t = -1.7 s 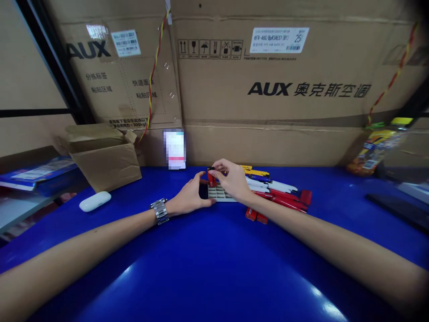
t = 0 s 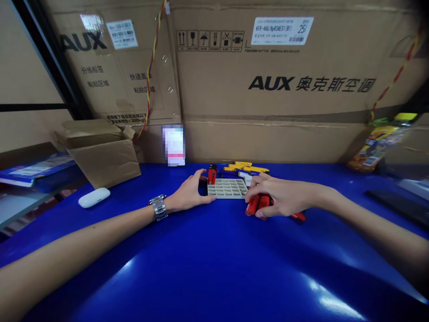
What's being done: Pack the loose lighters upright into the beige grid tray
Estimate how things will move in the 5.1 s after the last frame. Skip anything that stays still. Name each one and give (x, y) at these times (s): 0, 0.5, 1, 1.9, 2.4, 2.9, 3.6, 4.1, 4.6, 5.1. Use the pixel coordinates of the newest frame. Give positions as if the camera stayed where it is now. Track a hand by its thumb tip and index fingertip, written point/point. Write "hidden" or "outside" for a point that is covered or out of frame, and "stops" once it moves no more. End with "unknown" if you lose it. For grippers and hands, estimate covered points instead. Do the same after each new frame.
red lighter: (252, 206) (242, 188) (244, 178) (257, 176) (257, 177) (247, 173) (211, 177) stops
red lighter: (263, 208) (263, 208) (263, 208) (263, 208) (263, 208) (263, 208) (263, 208) (263, 208) (252, 192) (241, 174)
right hand: (258, 214)/(249, 208) (245, 193)/(240, 191) (243, 167)/(241, 175) (255, 163)/(252, 171) (254, 163)/(253, 171) (245, 158)/(247, 168) (215, 170)/(216, 173) (219, 179)/(227, 185) unknown

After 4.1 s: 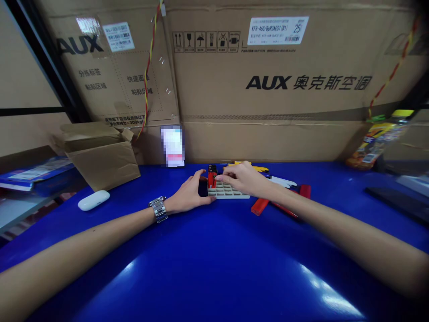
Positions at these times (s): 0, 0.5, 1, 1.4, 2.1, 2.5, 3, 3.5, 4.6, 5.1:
red lighter: (259, 206) (249, 190) (238, 174) (250, 176) (249, 168) (259, 174) (259, 173) (257, 174) (210, 179) (213, 181)

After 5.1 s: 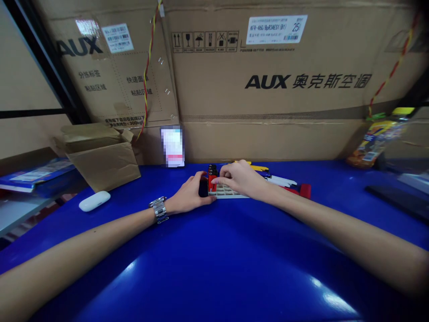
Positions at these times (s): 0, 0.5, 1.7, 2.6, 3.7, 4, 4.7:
red lighter: hidden (275, 193) (240, 163) (253, 185) (246, 190) (227, 189) (213, 186)
right hand: (212, 178)/(223, 183) (271, 198)/(278, 193) (241, 173)/(245, 169) (250, 169)/(254, 189) (240, 173)/(239, 179) (227, 183)/(224, 182) (223, 181)/(217, 172)

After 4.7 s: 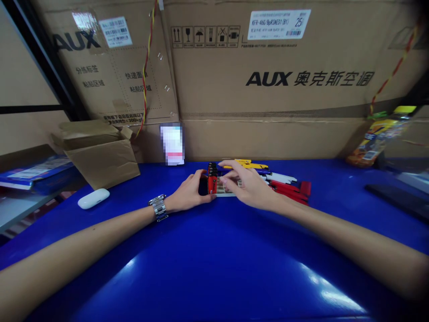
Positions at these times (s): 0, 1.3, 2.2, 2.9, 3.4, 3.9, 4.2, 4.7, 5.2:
white lighter: hidden (251, 164) (252, 176) (257, 176) (258, 176) (249, 170) (233, 173) (222, 169) (220, 171)
right hand: (223, 179)/(217, 170) (254, 161)/(252, 164) (244, 165)/(243, 175) (254, 163)/(252, 170) (255, 164)/(255, 170) (248, 158)/(249, 167) (227, 162)/(229, 167) (224, 165)/(225, 166) (219, 167)/(220, 170)

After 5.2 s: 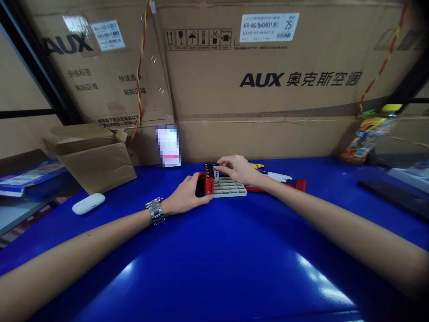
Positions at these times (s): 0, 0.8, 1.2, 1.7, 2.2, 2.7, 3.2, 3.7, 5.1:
white lighter: hidden (254, 183) (254, 183) (251, 177) (265, 157) (255, 175) (256, 172) (250, 177) (217, 175)
right hand: (215, 168)/(216, 171) (257, 183)/(260, 186) (255, 178)/(258, 180) (254, 181)/(252, 178) (266, 145)/(268, 153) (245, 162)/(254, 176) (240, 170)/(253, 178) (237, 173)/(251, 185) (220, 173)/(226, 180)

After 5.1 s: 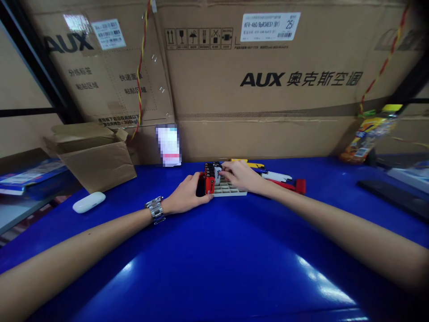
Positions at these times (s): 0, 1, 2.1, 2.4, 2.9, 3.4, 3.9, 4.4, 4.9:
white lighter: hidden (246, 174) (246, 168) (253, 176) (253, 175) (253, 175) (240, 174) (220, 178) (219, 178)
right hand: (220, 172)/(226, 179) (254, 176)/(253, 174) (241, 166)/(242, 171) (249, 159)/(253, 179) (248, 160)/(253, 177) (250, 161)/(253, 179) (237, 167)/(238, 173) (221, 173)/(225, 181) (233, 168)/(240, 175)

